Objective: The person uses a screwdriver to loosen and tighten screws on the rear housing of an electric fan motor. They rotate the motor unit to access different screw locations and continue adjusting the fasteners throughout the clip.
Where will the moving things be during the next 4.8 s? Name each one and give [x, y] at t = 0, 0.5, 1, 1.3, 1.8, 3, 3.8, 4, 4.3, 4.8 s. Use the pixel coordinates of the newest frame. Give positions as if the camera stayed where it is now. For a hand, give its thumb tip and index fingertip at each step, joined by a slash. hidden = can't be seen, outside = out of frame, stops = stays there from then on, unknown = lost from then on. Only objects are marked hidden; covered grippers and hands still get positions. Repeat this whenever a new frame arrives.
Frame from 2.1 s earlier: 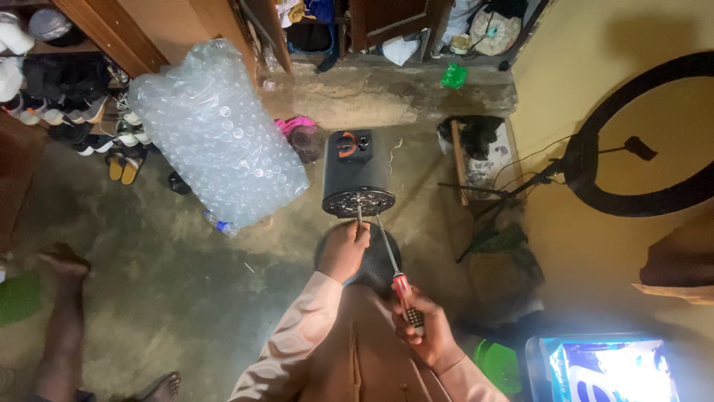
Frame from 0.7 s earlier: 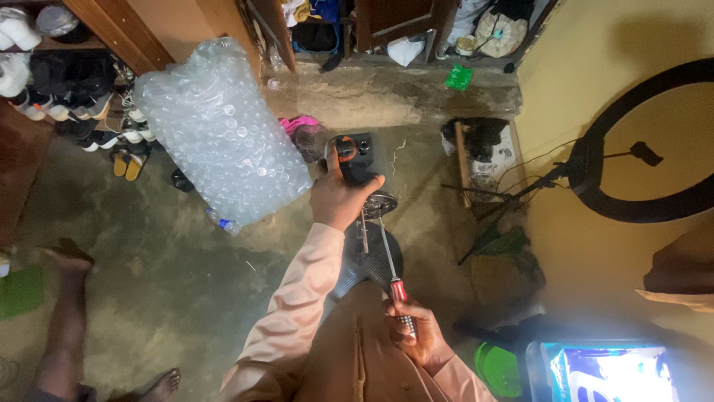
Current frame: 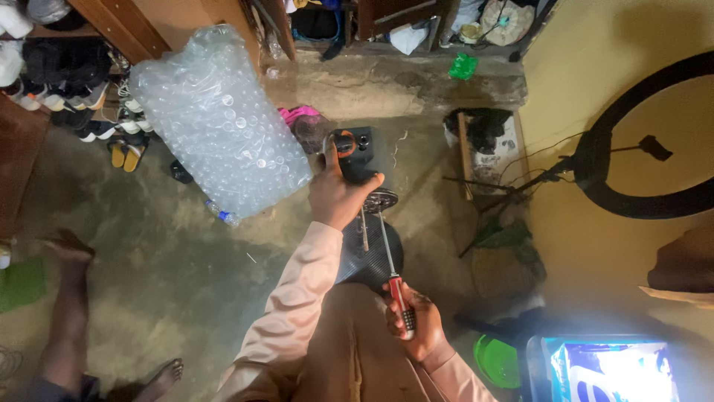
red-handled screwdriver: [395, 278] [395, 283] [398, 282] [400, 296] [423, 219] [412, 216] [455, 191] [446, 194] [446, 192] [468, 216]
black fan motor unit with orange dial: [359, 170] [361, 172] [362, 170] [365, 173] [363, 194] [350, 169] [378, 174] [382, 175] [394, 181] [390, 188]
left hand: [380, 179]/[334, 137] [381, 177]/[336, 137] [381, 179]/[335, 137] [386, 177]/[342, 139] [316, 200]/[320, 189] [371, 201]/[359, 198] [367, 224]/[364, 200] [367, 213]/[364, 193] [369, 216]/[365, 195] [377, 226]/[365, 198]
right hand: [408, 285]/[388, 289] [389, 312]/[392, 288] [399, 299]/[388, 282] [397, 323]/[397, 299] [412, 235]/[417, 221] [401, 225]/[402, 218] [435, 206]/[443, 190] [432, 212]/[439, 194] [430, 210]/[438, 194] [449, 228]/[459, 215]

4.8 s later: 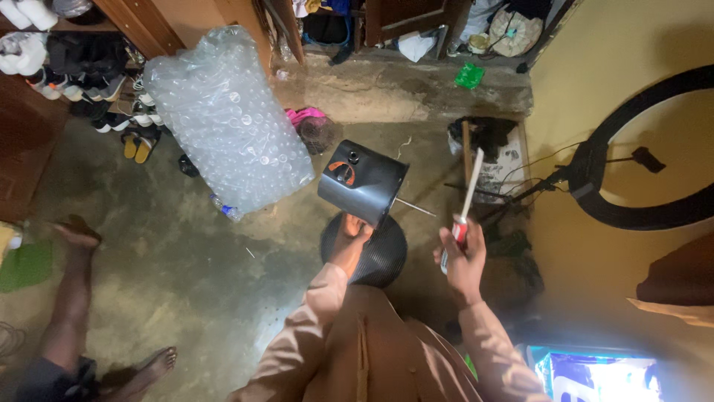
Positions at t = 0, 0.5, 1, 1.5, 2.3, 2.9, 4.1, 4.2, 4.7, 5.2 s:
red-handled screwdriver: [462, 221] [407, 273] [365, 271] [369, 239] [355, 284] [369, 288] [368, 239] [367, 235] [367, 225] [367, 226]
black fan motor unit with orange dial: [361, 183] [166, 359] [166, 359] [166, 359] [166, 359] [166, 359] [405, 223] [405, 223] [397, 216] [395, 216]
left hand: [371, 226]/[362, 199] [405, 277]/[413, 268] [361, 254]/[377, 260] [365, 225]/[375, 231] [351, 272]/[363, 276] [375, 278]/[374, 258] [358, 212]/[368, 216] [358, 208]/[369, 213] [357, 196]/[369, 196] [357, 194]/[369, 196]
right hand: [442, 233]/[453, 221] [404, 303]/[408, 276] [375, 263]/[368, 265] [406, 216]/[407, 214] [461, 228]/[463, 234] [428, 270]/[425, 269] [397, 230]/[393, 226] [396, 229]/[393, 225] [399, 215]/[396, 212] [393, 216]/[391, 213]

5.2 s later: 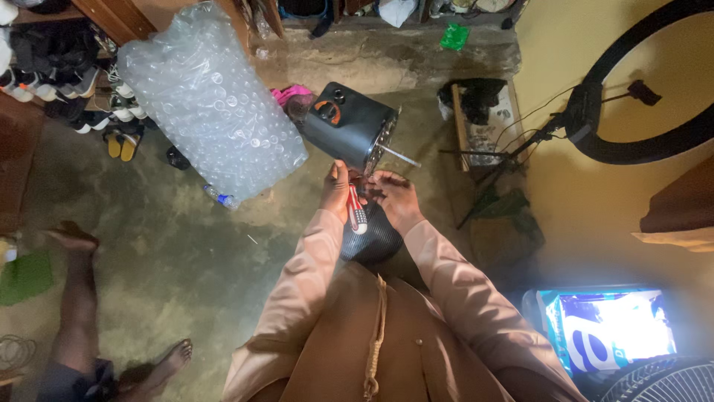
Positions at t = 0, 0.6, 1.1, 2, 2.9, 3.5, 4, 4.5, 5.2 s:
black fan motor unit with orange dial: [349, 125] [362, 123] [360, 121] [358, 119] [356, 121] [353, 119] [357, 111] [355, 117] [349, 118]
left hand: [339, 160]/[353, 162] [347, 157]/[361, 164] [346, 155]/[362, 160] [343, 152]/[360, 160] [343, 154]/[353, 155] [353, 144]/[355, 153] [355, 141]/[358, 147] [352, 145]/[359, 156] [348, 148]/[356, 161]

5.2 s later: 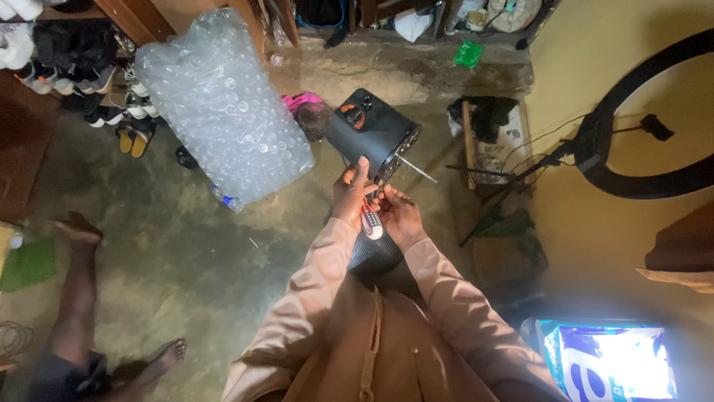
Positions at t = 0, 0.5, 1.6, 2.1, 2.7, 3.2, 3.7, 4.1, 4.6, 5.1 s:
left hand: [364, 159]/[370, 172] [362, 162]/[369, 168] [359, 163]/[366, 173] [356, 165]/[364, 175] [357, 172]/[365, 173] stops
right hand: [390, 187]/[383, 191] [388, 188]/[383, 188] [387, 190]/[379, 192] [388, 198]/[381, 199] [370, 225]/[374, 212] [383, 195]/[382, 193] [384, 192]/[380, 193] [390, 193]/[387, 194] stops

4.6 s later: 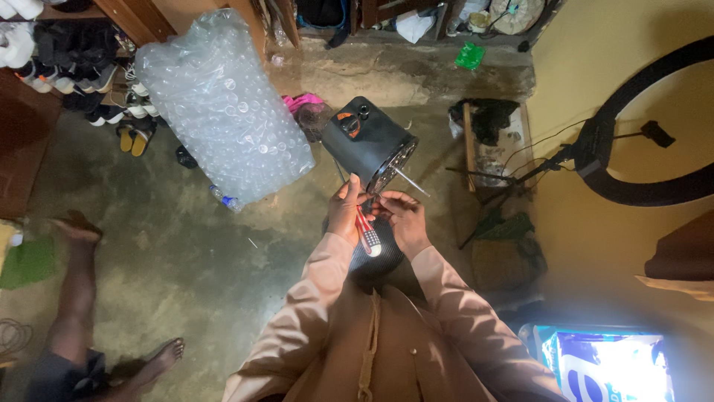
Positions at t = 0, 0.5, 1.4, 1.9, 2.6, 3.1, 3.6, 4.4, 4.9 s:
left hand: [353, 175]/[365, 185] [355, 176]/[368, 188] [356, 189]/[364, 192] [357, 190]/[359, 177] [359, 189]/[353, 170] [348, 174]/[341, 156] [352, 167]/[354, 159] [355, 172]/[347, 157] [357, 172]/[355, 162]

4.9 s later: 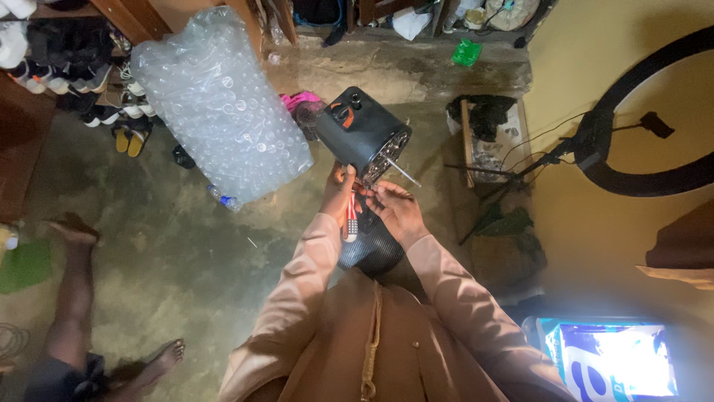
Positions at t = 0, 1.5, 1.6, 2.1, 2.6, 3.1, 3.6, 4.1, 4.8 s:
left hand: [354, 166]/[352, 156] [350, 152]/[340, 144] [350, 153]/[340, 145] [351, 152]/[343, 148] stops

